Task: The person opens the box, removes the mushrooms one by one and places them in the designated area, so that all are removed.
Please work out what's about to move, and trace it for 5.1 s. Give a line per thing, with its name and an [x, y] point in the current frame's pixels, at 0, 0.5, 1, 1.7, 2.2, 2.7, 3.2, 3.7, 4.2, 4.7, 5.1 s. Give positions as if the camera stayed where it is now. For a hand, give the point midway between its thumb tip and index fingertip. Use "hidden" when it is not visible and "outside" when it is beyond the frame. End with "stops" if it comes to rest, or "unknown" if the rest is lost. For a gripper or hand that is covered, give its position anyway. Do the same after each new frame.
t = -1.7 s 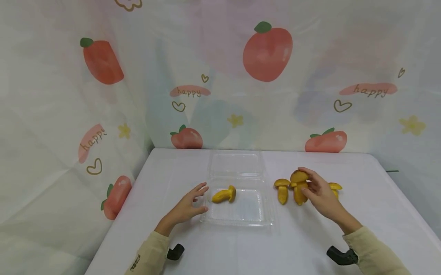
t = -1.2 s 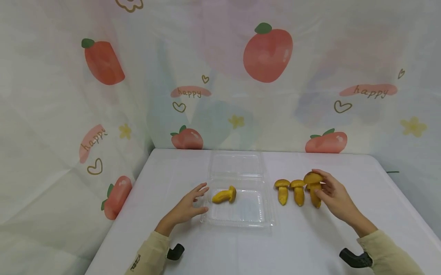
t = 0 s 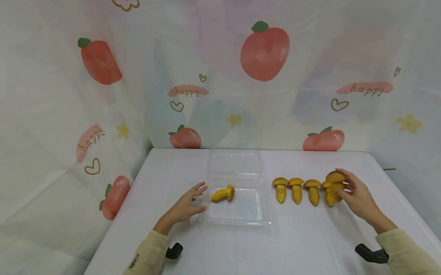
brownish-yellow mushroom: [336, 185] [346, 187] [350, 190] [350, 194] stops
right hand: [343, 179] [350, 180] [357, 183] [362, 186] [365, 188] [364, 185] [365, 185] [358, 181] [345, 176] [323, 177] [308, 180]

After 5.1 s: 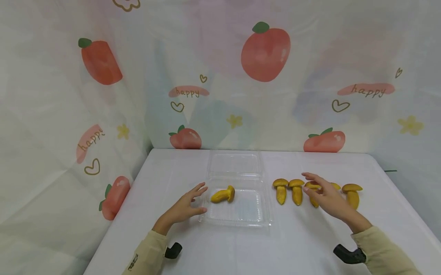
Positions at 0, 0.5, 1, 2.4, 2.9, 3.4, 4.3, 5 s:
yellow mushroom: [224, 195] [224, 195] [224, 195] [224, 195] [223, 195] [230, 191] [246, 185] [252, 185]
right hand: [308, 181] [293, 181] [277, 182] [239, 196] [236, 198] [241, 190] [254, 179] [256, 182]

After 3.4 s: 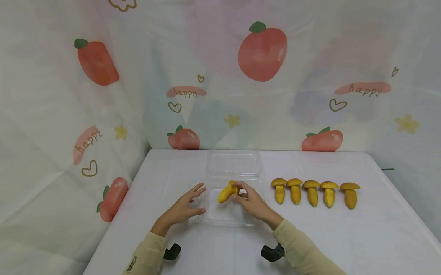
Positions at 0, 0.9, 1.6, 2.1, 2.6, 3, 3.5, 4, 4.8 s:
yellow mushroom: [229, 191] [245, 184] [250, 185] [254, 186] [258, 182] [263, 183] [271, 183] [279, 183] [296, 185]
right hand: [240, 190] [252, 178] [255, 181] [258, 179] [266, 171] [271, 175] [280, 175] [287, 176] [305, 177]

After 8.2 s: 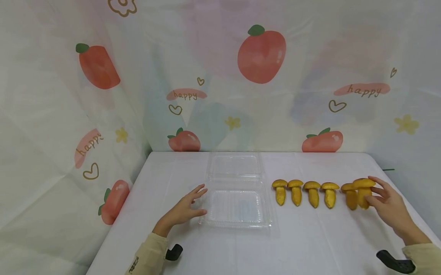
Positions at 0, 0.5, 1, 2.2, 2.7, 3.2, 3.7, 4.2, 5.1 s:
yellow mushroom: [364, 192] [373, 194] [377, 196] [374, 197] stops
right hand: [371, 183] [381, 184] [388, 188] [385, 191] [383, 191] [383, 192] [384, 190] [387, 191] [388, 184]

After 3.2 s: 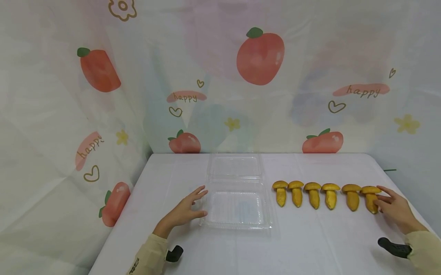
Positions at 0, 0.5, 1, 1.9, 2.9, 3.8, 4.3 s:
right hand: [385, 192] [385, 190] [388, 192] [390, 185] [364, 181] [347, 181] [340, 182]

